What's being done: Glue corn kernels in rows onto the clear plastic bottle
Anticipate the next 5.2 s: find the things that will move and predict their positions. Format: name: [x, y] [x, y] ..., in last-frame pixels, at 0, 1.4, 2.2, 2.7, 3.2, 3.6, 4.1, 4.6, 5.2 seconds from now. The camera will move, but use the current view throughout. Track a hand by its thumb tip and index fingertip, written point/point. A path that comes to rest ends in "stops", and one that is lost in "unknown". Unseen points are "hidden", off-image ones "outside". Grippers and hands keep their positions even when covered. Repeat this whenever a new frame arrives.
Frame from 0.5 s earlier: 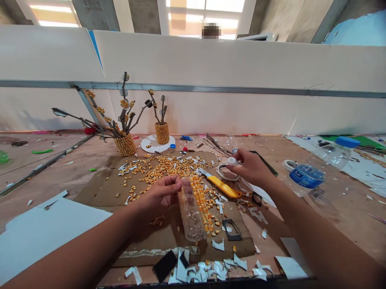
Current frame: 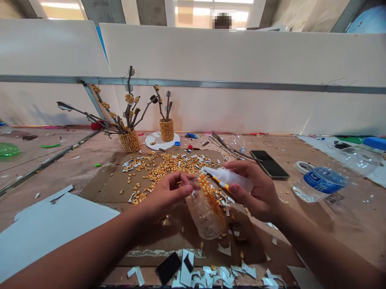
clear plastic bottle with rows of corn: [205, 207] [206, 214] [208, 215] [208, 216] [208, 216] [205, 214] [210, 230] [212, 237] [213, 237]
white glue bottle with yellow label: [230, 179] [240, 191] [241, 193] [242, 194] [242, 196] [247, 186] [250, 188] [246, 186] [245, 187]
left hand: [194, 188]/[185, 188] [204, 208]/[200, 181] [205, 212]/[200, 182] [205, 213]/[200, 182] [205, 215]/[201, 183] [204, 208]/[199, 181] [204, 204]/[202, 191] [206, 213]/[205, 195] [206, 214]/[206, 196]
right hand: [227, 185]/[226, 172] [238, 179]/[234, 188] [238, 180]/[234, 189] [237, 182]/[234, 189] [238, 187]/[235, 190] [238, 185]/[240, 181] [247, 182]/[241, 186] [238, 174]/[240, 187] [237, 176]/[240, 190]

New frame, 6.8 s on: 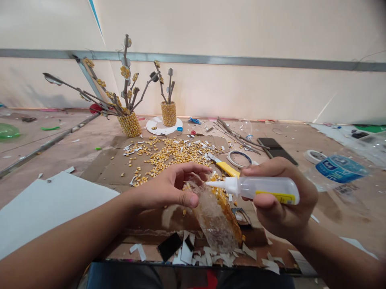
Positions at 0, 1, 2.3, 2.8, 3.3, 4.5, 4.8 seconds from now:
clear plastic bottle with rows of corn: [215, 215] [211, 212] [209, 201] [209, 203] [210, 203] [210, 200] [210, 199]
white glue bottle with yellow label: [261, 189] hidden [265, 200] [263, 200] [262, 200] [265, 203] [265, 203]
left hand: [203, 205]/[213, 174] [201, 206]/[211, 172] [197, 201]/[205, 165] [199, 203]/[206, 168] [199, 203]/[206, 168] [192, 192]/[203, 163] [190, 189]/[201, 162]

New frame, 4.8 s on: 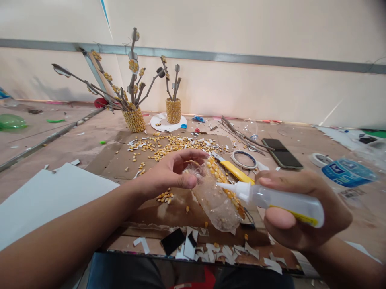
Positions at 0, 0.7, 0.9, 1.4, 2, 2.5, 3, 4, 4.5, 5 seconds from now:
clear plastic bottle with rows of corn: [218, 196] [214, 190] [213, 187] [210, 178] [205, 172] [203, 169] [200, 165] [205, 173] [208, 179] [211, 183]
white glue bottle with yellow label: [279, 202] [280, 203] [282, 203] [284, 201] [287, 200] [290, 200] [295, 201] [295, 203] [291, 204] [292, 204]
left hand: [199, 185]/[208, 159] [192, 174]/[203, 153] [192, 173]/[202, 153] [187, 163]/[197, 147] [181, 156]/[193, 143] [179, 150]/[190, 141] [176, 144]/[190, 138] [179, 154]/[193, 144] [181, 160]/[195, 145] [186, 163]/[197, 148]
right hand: [262, 209]/[264, 177] [263, 211]/[270, 172] [265, 212]/[272, 174] [269, 210]/[271, 176] [270, 211]/[272, 177] [271, 204]/[274, 179] [271, 204]/[281, 175] [278, 210]/[281, 175] [277, 218]/[274, 174] [277, 218]/[272, 179]

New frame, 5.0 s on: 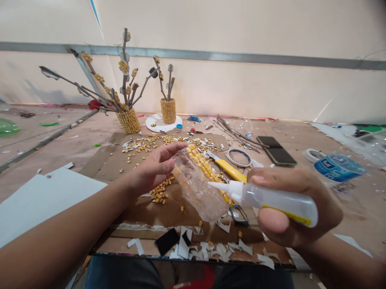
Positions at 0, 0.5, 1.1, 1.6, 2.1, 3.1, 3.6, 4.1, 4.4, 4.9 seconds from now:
clear plastic bottle with rows of corn: [201, 183] [201, 183] [201, 183] [200, 182] [197, 178] [186, 182] [185, 182] [186, 185] stops
white glue bottle with yellow label: [272, 201] [268, 200] [275, 201] [277, 185] [279, 173] [224, 148] stops
left hand: [175, 163]/[188, 148] [176, 164]/[189, 149] [175, 164]/[189, 148] [172, 160]/[188, 148] [170, 154]/[184, 146] [184, 189]/[200, 150] [182, 187]/[197, 144] [154, 176]/[155, 176] [161, 201]/[158, 200] [148, 168]/[144, 176]
right hand: [258, 215]/[255, 177] [257, 214]/[249, 178] [264, 222]/[262, 174] unknown

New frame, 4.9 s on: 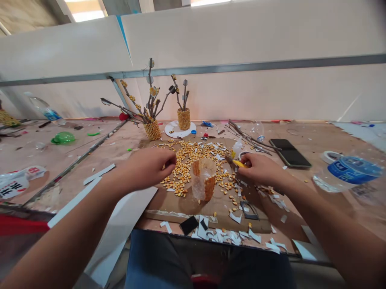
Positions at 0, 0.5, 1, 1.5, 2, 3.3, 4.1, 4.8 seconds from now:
yellow utility knife: [239, 164] [242, 155] [246, 144] [298, 188] outside outside outside [247, 273]
single yellow corn kernel: hidden hidden hidden [200, 263] hidden outside outside [217, 247]
left hand: [174, 167]/[172, 172] [177, 196]/[179, 200] [175, 189]/[179, 195] [207, 268]/[199, 266] outside outside outside [222, 246]/[220, 253]
right hand: [240, 170]/[243, 169] [241, 162]/[244, 158] [244, 152]/[247, 148] [258, 210]/[263, 198] outside outside outside [227, 254]/[219, 248]

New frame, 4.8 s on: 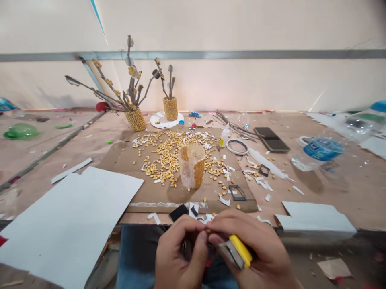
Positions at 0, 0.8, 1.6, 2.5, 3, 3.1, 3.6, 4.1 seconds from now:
clear plastic bottle with rows of corn: [192, 166] [190, 167] [202, 166] [200, 170] stops
yellow utility knife: [237, 252] [234, 130] [221, 144] [226, 152] [226, 151] [225, 152] [224, 153] [225, 148]
single yellow corn kernel: [207, 231] hidden hidden hidden hidden hidden hidden [220, 174]
left hand: [211, 230]/[210, 238] [187, 173]/[188, 136] [196, 159]/[189, 161] [190, 161]/[180, 165] stops
right hand: [217, 238]/[208, 232] [222, 149]/[224, 149] [214, 157]/[214, 156] [219, 168]/[222, 155] [218, 168]/[221, 157] [218, 167]/[221, 157] [217, 167]/[219, 158] [218, 163]/[219, 155]

